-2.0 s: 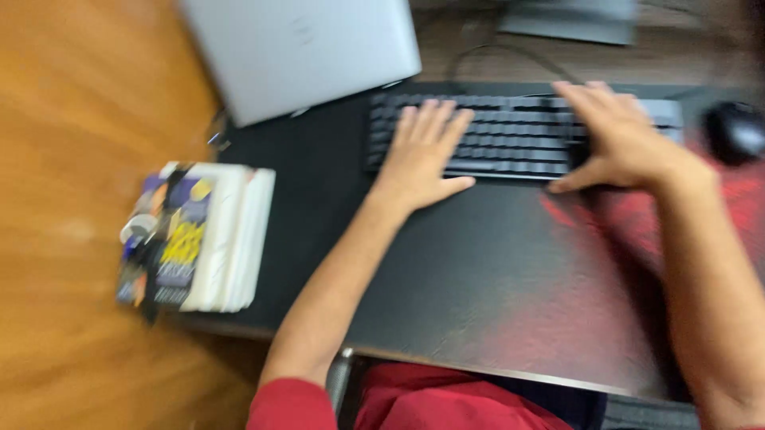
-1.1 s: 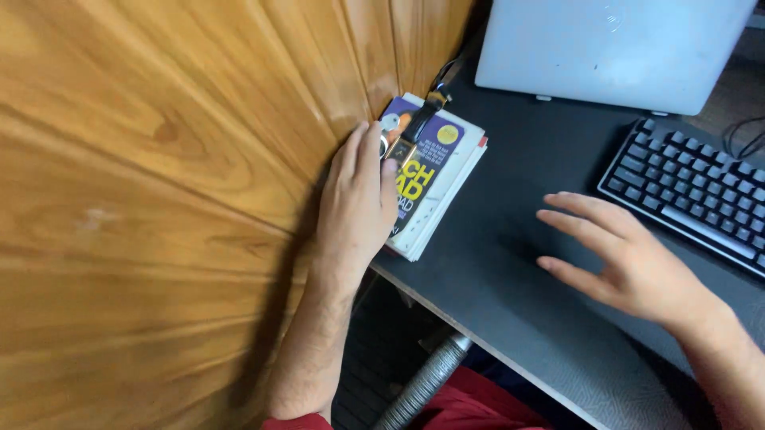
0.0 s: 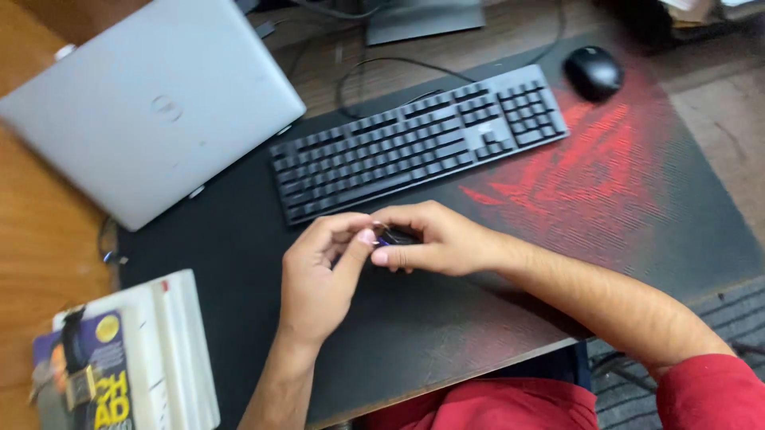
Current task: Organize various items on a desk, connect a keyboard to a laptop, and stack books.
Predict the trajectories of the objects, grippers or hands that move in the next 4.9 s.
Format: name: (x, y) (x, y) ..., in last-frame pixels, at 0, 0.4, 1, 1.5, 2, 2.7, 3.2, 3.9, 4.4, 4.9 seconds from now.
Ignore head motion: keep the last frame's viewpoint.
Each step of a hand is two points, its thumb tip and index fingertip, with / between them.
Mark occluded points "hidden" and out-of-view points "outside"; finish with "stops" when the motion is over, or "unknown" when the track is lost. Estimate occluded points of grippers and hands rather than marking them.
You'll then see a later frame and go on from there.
key bunch with black and blue heads: (390, 236) (402, 198) (459, 193) stops
black Dell monitor with silver stand: (424, 17) (424, 17) (424, 17) outside outside outside outside outside outside outside
left hand: (369, 238)/(368, 224) (374, 212)/(370, 196) (419, 47)/(402, 27) (423, 42)/(367, 29) (413, 42)/(364, 29) outside outside (281, 2)/(269, 5) (297, 26)/(272, 5) (479, 193)/(466, 164)
right hand: (379, 260)/(358, 238) (420, 207)/(399, 184) (485, 79)/(487, 62) (474, 23)/(486, 1) (477, 15)/outside outside outside outside outside outside/(514, 6)

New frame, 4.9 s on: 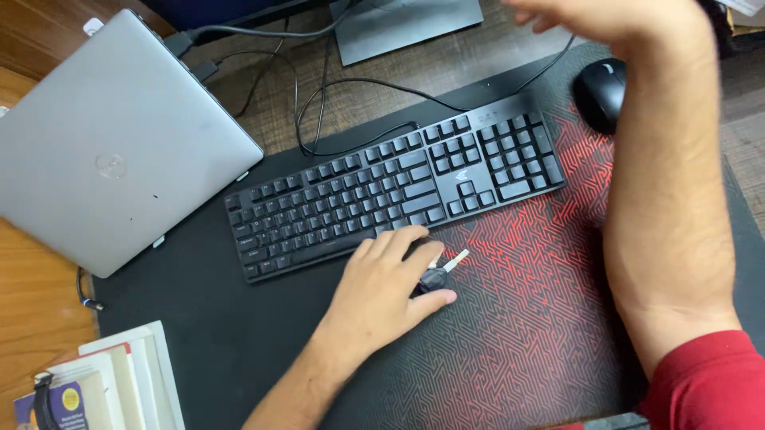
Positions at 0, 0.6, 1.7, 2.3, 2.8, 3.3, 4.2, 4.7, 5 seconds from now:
key bunch with black and blue heads: (435, 276) (426, 186) outside outside outside stops
gold watch with black strap: (42, 404) (42, 404) (42, 404) (42, 404) (42, 404) (42, 404) (284, 292) (381, 179) (468, 34)
left hand: (450, 294)/(436, 253) (430, 209)/(427, 170) (389, 102)/(369, 65) (399, 111)/(383, 81) (429, 147)/(410, 116) outside (236, 413)/(168, 405) (347, 293)/(312, 242) (312, 142)/(282, 91)
right hand: outside/(508, 10) (462, 67)/(438, 46) outside (459, 35)/(455, 2) (447, 52)/(436, 8) (409, 83)/(412, 41) (272, 421)/(198, 358) (459, 252)/(421, 198) (571, 80)/outside

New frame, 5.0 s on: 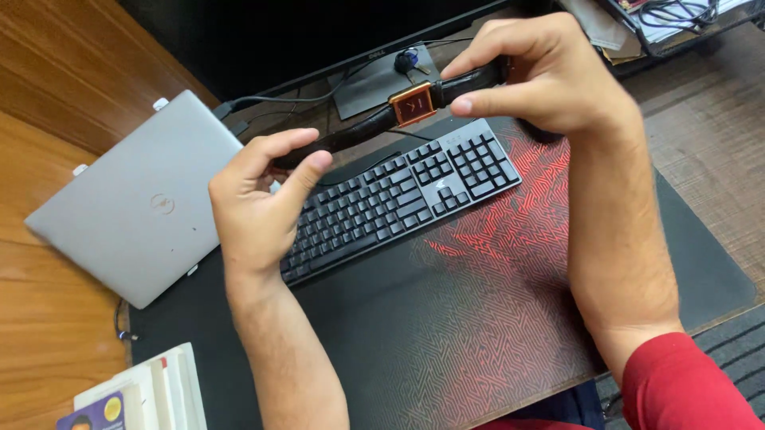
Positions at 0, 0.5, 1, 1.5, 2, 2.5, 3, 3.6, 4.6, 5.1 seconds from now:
gold watch with black strap: (412, 106) (393, 90) (434, 125) (514, 146) (408, 299) (238, 365) (228, 367) (239, 374) stops
left hand: (327, 159)/(311, 134) (336, 160)/(329, 139) (421, 157)/(424, 147) (473, 215)/(473, 203) (399, 390)/(394, 379) outside outside outside outside outside
right hand: (458, 114)/(449, 76) (443, 40)/(449, 42) (442, 37)/(437, 39) (567, 86)/(561, 52) (410, 247)/(393, 228) (210, 326)/(200, 318) (186, 330)/(179, 324) outside (375, 111)/(374, 97) (149, 379)/(148, 346)

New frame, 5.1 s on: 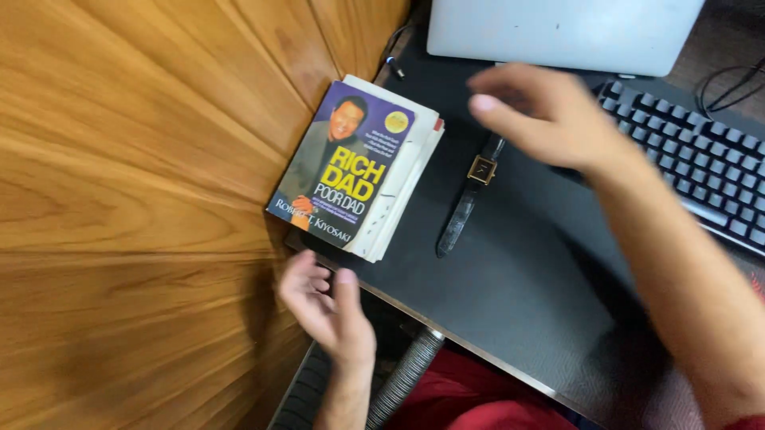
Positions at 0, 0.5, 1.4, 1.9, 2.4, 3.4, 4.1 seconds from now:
stack of paperback books: (353, 170) (339, 200) (369, 178) (386, 170) (411, 182) outside outside
left hand: (353, 276)/(317, 258) (322, 268)/(294, 230) (331, 257)/(268, 183) (387, 246)/(284, 167) (411, 262)/(370, 209) outside outside
right hand: (481, 109)/(480, 83) (359, 165)/(399, 120) (450, 183)/(445, 90) (444, 212)/(452, 81) (483, 227)/(502, 73) outside outside

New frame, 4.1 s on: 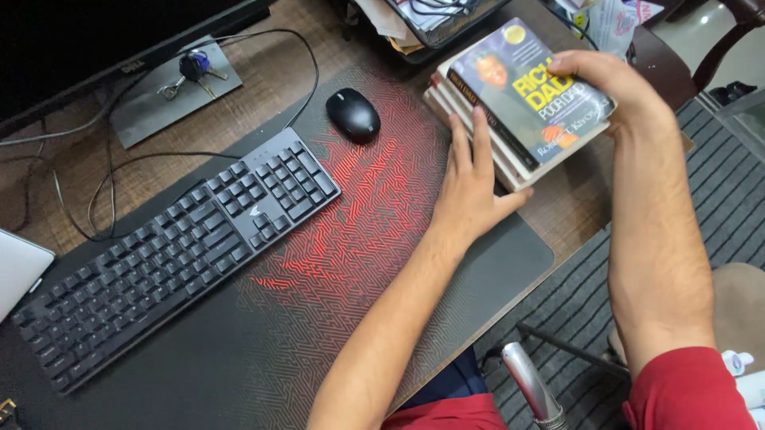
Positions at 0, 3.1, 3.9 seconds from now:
stack of paperback books: (524, 102) hidden (522, 83)
roll of white paper: hidden (368, 108) (158, 56)
left hand: (530, 199)/(470, 113) (407, 105)/(402, 84) (275, 179)/(292, 70)

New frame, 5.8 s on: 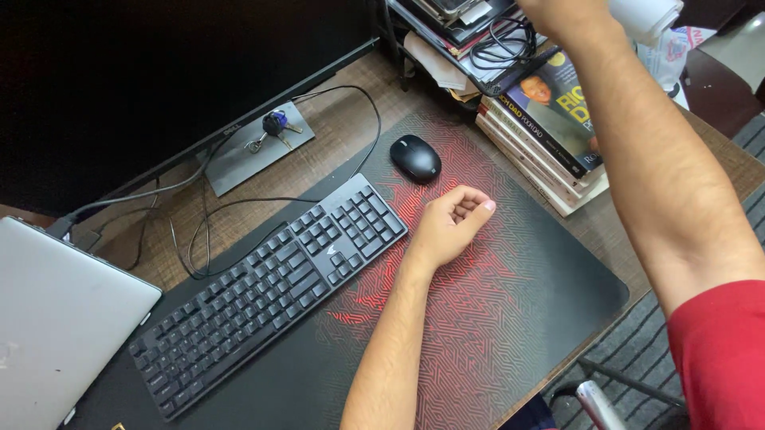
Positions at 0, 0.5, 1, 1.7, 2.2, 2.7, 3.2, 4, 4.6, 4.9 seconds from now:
gold watch with black strap: outside outside outside outside outside outside outside (372, 376) (376, 374) (373, 369)
left hand: (493, 208)/(490, 205) (490, 204)/(485, 202) (491, 201)/(487, 198) (491, 200)/(484, 197) (490, 197)/(484, 194) (420, 279)/(410, 268) outside (373, 412)/(345, 377) (375, 404)/(347, 372) (370, 400)/(341, 365)

